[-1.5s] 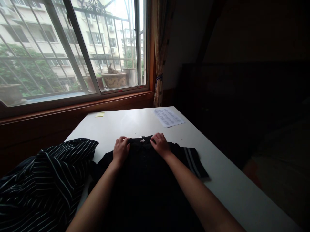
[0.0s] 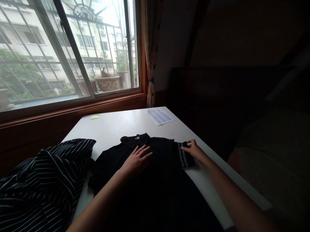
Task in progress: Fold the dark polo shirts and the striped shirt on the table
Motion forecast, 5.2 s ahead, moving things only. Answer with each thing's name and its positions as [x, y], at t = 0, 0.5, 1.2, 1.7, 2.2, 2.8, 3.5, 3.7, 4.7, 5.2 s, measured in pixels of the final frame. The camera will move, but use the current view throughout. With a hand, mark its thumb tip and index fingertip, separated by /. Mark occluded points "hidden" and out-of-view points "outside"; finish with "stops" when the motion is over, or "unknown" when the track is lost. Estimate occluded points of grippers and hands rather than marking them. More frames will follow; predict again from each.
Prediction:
left hand: [145, 162]/[151, 154] [173, 164]/[173, 154] [157, 143]/[158, 140] [159, 150]/[163, 143] [165, 153]/[165, 143] [136, 170]/[140, 165] [93, 165]/[94, 155] [98, 161]/[98, 156] [100, 156]/[99, 150] [113, 161]/[118, 150]
right hand: [183, 147]/[187, 143] [188, 143]/[191, 137] [166, 162]/[156, 152] [170, 166]/[166, 158] [172, 187]/[167, 168] [162, 165]/[159, 152] [154, 155]/[154, 145] [157, 154]/[156, 144] stops

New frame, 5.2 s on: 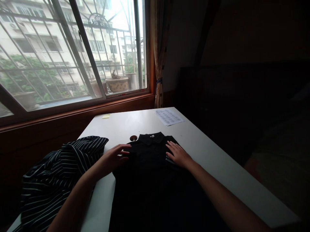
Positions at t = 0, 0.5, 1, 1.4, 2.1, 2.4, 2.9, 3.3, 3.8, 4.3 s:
dark polo shirt: [153, 180] [153, 181] [152, 181] [152, 181] [153, 180] [153, 178] [152, 171] [150, 166] stops
left hand: [126, 157]/[130, 147] [121, 182]/[125, 172] [123, 184]/[124, 175] [122, 169]/[126, 166] [129, 152]/[127, 145] [126, 146]/[125, 140] [123, 140]/[124, 138] [126, 136]/[126, 132] [137, 148]/[136, 141] [133, 145]/[129, 137]
right hand: [167, 153]/[166, 145] [157, 150]/[155, 148] [134, 157]/[136, 156] [137, 157]/[137, 153] [173, 143]/[172, 139] [173, 140]/[174, 136] [169, 134]/[169, 131] [165, 131]/[165, 128] [158, 143]/[160, 136] [159, 141]/[163, 134]

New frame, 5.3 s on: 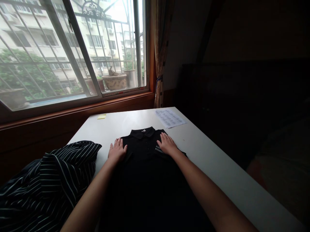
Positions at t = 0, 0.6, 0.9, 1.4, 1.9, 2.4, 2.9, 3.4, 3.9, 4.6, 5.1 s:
dark polo shirt: [146, 175] [146, 175] [146, 175] [146, 175] [146, 175] [146, 175] [146, 175] [146, 180] [157, 177] [163, 176] [164, 178]
left hand: [126, 145]/[123, 140] [125, 144]/[121, 138] [128, 148]/[126, 140] [131, 156]/[127, 146] [130, 149]/[124, 142] [127, 143]/[122, 138] [125, 144]/[121, 139] [124, 145]/[119, 140] [118, 148]/[112, 145] [125, 147]/[125, 144] [116, 144]/[113, 138]
right hand: [158, 141]/[161, 134] [157, 141]/[159, 134] [164, 151]/[165, 142] unknown

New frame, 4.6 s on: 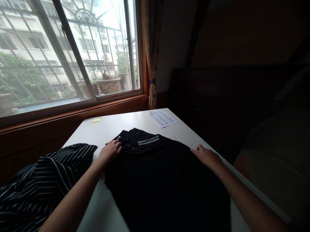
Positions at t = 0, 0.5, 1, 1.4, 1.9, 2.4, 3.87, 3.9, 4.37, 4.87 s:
dark polo shirt: [157, 173] [158, 174] [161, 173] [161, 173] [162, 177] [161, 181] [160, 184] [160, 184] [158, 184] [159, 182]
left hand: [120, 147]/[121, 145] [112, 145]/[109, 140] [105, 151]/[102, 147] [97, 163]/[94, 158] [105, 192]/[114, 187] [107, 217]/[111, 219] [95, 181]/[97, 173] [99, 177]/[100, 171] [114, 154]/[113, 150] [112, 153]/[112, 151]
right hand: [192, 150]/[198, 152] [216, 164]/[219, 164] [215, 150]/[218, 149] [205, 142]/[209, 138] [195, 170]/[193, 162] [206, 166]/[203, 159] [228, 176]/[225, 169] [224, 172]/[222, 167] [198, 140]/[197, 140] unknown

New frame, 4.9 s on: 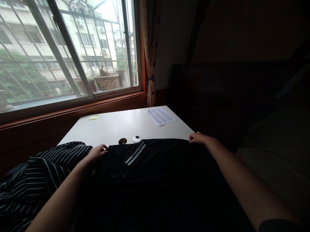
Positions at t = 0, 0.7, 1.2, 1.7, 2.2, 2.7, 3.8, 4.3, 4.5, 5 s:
dark polo shirt: [155, 180] [149, 174] [149, 174] [149, 173] [149, 175] [150, 175] [150, 175] [151, 174] [151, 173] [150, 170]
left hand: [108, 151]/[107, 150] [104, 149]/[107, 144] [113, 145]/[114, 143] [114, 141]/[115, 141] [125, 151]/[123, 143] [124, 149]/[123, 142] [129, 146]/[128, 139] [143, 143]/[141, 137] [144, 142]/[141, 136] [142, 141]/[138, 135]

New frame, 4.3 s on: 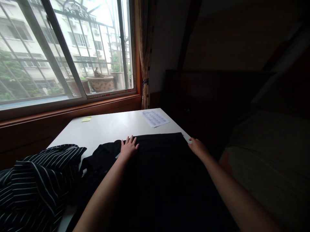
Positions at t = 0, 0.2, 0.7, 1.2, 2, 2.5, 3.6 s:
left hand: [139, 144]/[136, 138] [139, 143]/[136, 137] [137, 142]/[133, 136] [141, 145]/[141, 141] [143, 146]/[144, 140] [135, 189]/[142, 175] outside
right hand: [190, 144]/[189, 140] [181, 141]/[180, 139] [171, 136]/[174, 132] [174, 136]/[174, 134] [165, 145]/[166, 139] [198, 156]/[196, 150] [214, 204]/[222, 209]

